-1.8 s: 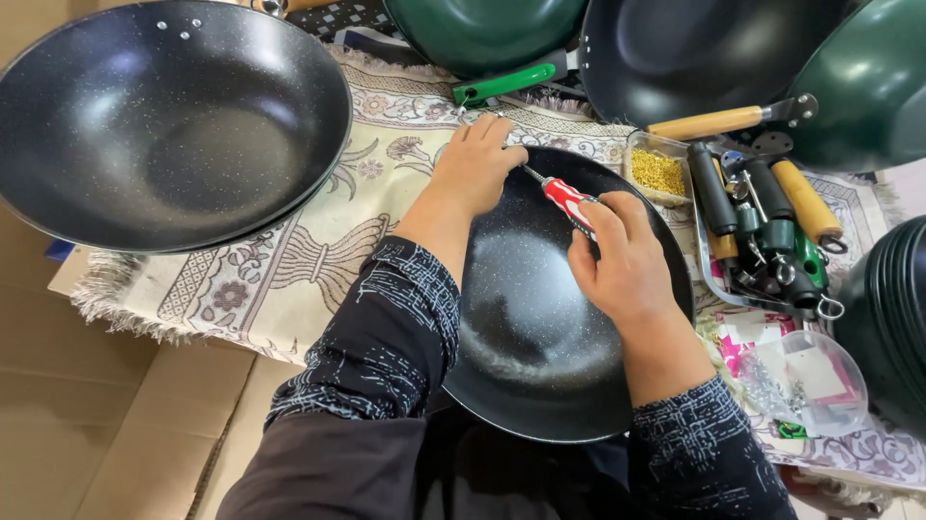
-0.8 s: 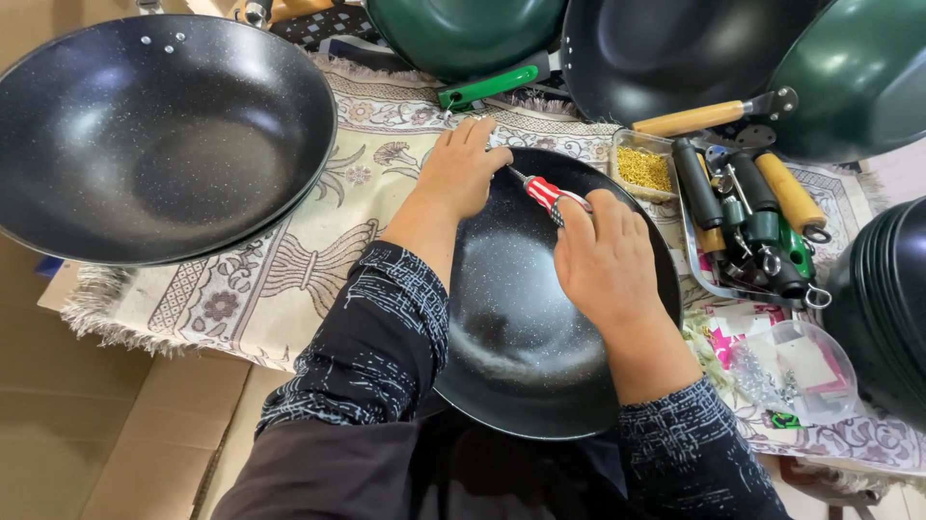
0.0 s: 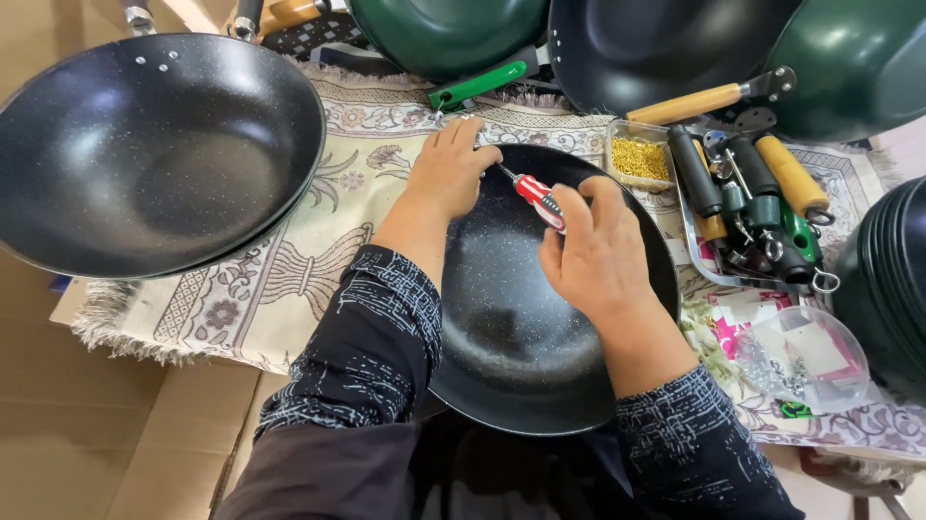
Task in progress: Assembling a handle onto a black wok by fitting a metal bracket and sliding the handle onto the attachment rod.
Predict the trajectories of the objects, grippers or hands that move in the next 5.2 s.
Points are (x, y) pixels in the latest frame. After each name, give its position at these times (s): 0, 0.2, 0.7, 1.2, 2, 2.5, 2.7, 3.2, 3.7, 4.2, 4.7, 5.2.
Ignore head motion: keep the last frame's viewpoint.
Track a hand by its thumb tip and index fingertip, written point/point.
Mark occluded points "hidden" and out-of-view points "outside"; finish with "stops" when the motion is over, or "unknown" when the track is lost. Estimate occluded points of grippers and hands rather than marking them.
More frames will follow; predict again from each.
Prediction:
black speckled wok with green outside: (532, 289) (533, 289) (535, 289) (536, 288) (531, 288) (531, 292) (537, 299) (536, 295) (533, 294) (527, 251) (519, 230) (489, 230)
stars-and-stripes screwdriver: (538, 198) (539, 192) (541, 195) (541, 191) (540, 196) (648, 200) (732, 253) (692, 278) (663, 295) stops
left hand: (474, 169)/(493, 163) (473, 166)/(493, 163) (471, 166)/(492, 161) (471, 167)/(492, 161) (473, 163)/(490, 161) (473, 172)/(487, 148) (486, 247)/(504, 216) (490, 428)/(470, 418) (489, 440)/(466, 418) (449, 386)/(470, 370) (460, 352)/(451, 311) (393, 281)/(341, 232)
right hand: (550, 225)/(559, 183) (549, 225)/(546, 197) (549, 216)/(569, 188) (556, 220)/(552, 193) (547, 213)/(579, 202) (680, 217)/(688, 188) (779, 291)/(788, 268) (654, 313)/(667, 289) (678, 352)/(674, 314) (604, 340)/(612, 296) (563, 336)/(569, 324) (541, 323)/(549, 306)

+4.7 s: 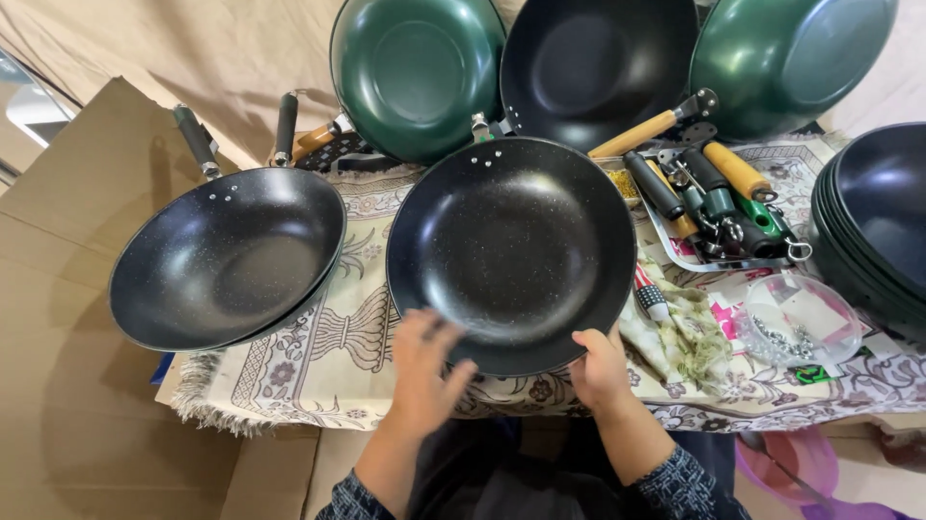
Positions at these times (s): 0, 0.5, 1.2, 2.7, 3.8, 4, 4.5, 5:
black speckled wok with green outside: (511, 257) (485, 261) (423, 187) (458, 256) (473, 254) (476, 254) (476, 254) (472, 247)
left hand: (473, 360)/(460, 325) (412, 313)/(367, 283) (346, 255)/(353, 220) (537, 306)/(536, 266) (588, 268)/(599, 254) (594, 268)/(603, 254) (591, 270)/(569, 256) (583, 295)/(566, 253)
right hand: (571, 343)/(574, 332) (542, 328)/(548, 315) (528, 257)/(529, 237) (527, 305)/(522, 296) (534, 333)/(520, 313) (536, 346)/(522, 327) (594, 287)/(603, 260) (577, 270)/(564, 251)

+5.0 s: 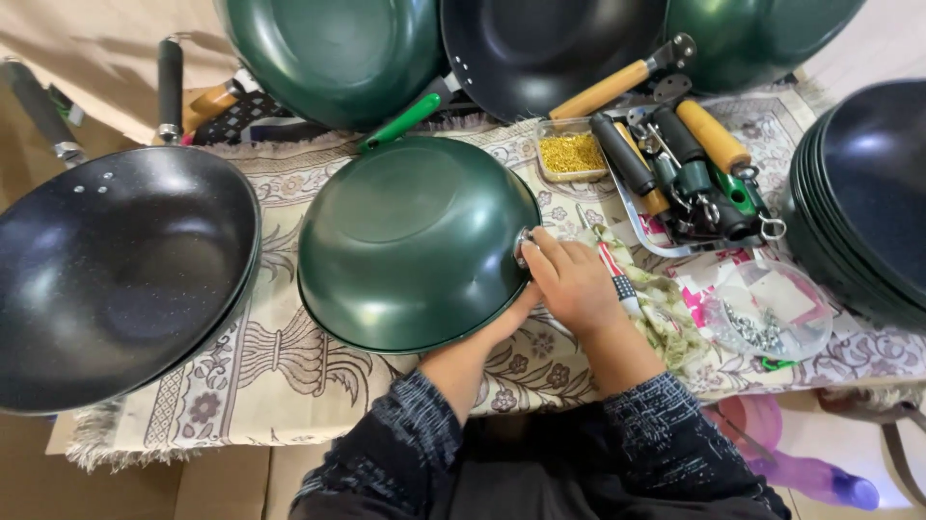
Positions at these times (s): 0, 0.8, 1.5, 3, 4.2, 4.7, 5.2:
black speckled wok with green outside: (417, 243) (425, 223) (430, 163) (409, 255) stops
stained greenish-white rag: (658, 315) (658, 315) (658, 315) (658, 315) (638, 324) (600, 306) (604, 324)
left hand: (546, 295)/(525, 245) (312, 207)/(270, 183) (256, 210)/(258, 197) (316, 333)/(294, 309) (540, 458)/(551, 439) (657, 429)/(674, 424) (616, 286)/(627, 285)
right hand: (538, 262)/(523, 243) (564, 239)/(569, 227) (573, 244)/(577, 255) (566, 265)/(555, 244) (505, 276)/(531, 287) (607, 293)/(603, 294) (646, 276)/(643, 256)

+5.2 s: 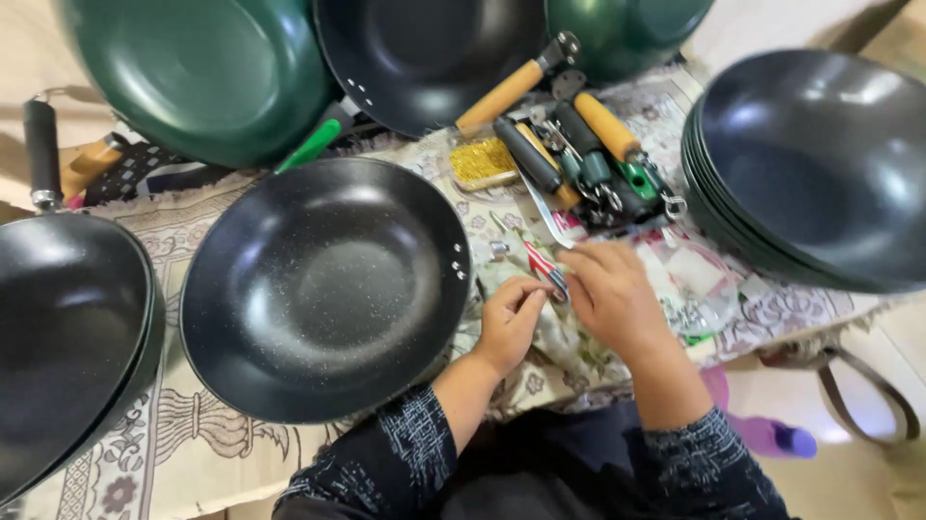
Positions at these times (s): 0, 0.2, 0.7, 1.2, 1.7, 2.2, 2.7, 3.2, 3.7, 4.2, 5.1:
black speckled wok with green outside: (326, 289) (323, 291) (320, 297) (312, 301) (310, 294) stops
black cylindrical wok handle: (527, 155) (527, 155) (527, 155) (516, 155) (511, 156) (561, 205) (562, 247) (559, 250) (561, 253) (562, 253) (573, 254)
left hand: (541, 288)/(551, 286) (518, 278)/(519, 267) (510, 258)/(508, 251) (495, 261)/(503, 264) (489, 260)/(507, 265) (486, 261)/(508, 266) (476, 268)/(500, 271) (480, 268)/(502, 271) stops
right hand: (566, 275)/(559, 256) (519, 251)/(513, 234) (496, 246)/(489, 243) (526, 185)/(529, 170) (529, 178)/(526, 162) (604, 209)/(629, 187) (612, 246)/(633, 225) (609, 246)/(626, 225) (612, 251)/(628, 229) (613, 250)/(630, 230) (614, 254)/(620, 234)

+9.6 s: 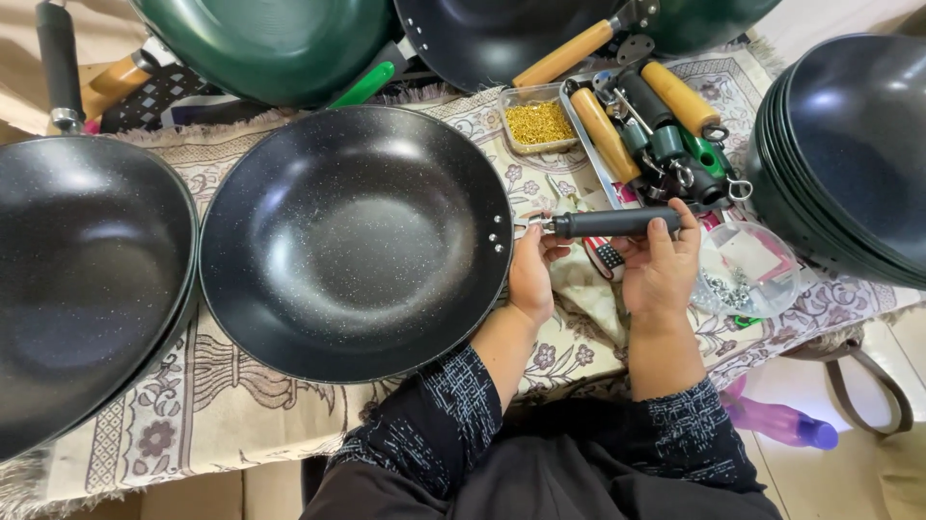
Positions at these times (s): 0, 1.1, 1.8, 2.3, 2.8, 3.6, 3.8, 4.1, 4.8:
black speckled wok with green outside: (356, 243) (359, 244) (360, 241) (359, 238) (362, 235) (362, 195) (358, 191) (351, 193) (342, 199)
stars-and-stripes screwdriver: (600, 251) (600, 251) (600, 251) (600, 251) (600, 251) (600, 251) (600, 251) (600, 251) (582, 221)
black cylindrical wok handle: (616, 222) (609, 224) (604, 224) (600, 232) (599, 247) (582, 245) (574, 247) stops
left hand: (534, 226)/(553, 232) (539, 229)/(548, 219) (596, 250)/(595, 245) (607, 252)/(606, 249) (603, 243)/(607, 241) (579, 247)/(575, 238) (596, 251)/(599, 236) (596, 256)/(598, 242) (595, 245)/(597, 234)
right hand: (658, 220)/(677, 203) (664, 224)/(671, 207) (665, 224)/(664, 208) (682, 221)/(660, 219) (676, 225)/(658, 239) (658, 231)/(642, 250) (651, 232)/(636, 251) (664, 222)/(638, 241) (579, 258)/(587, 223)

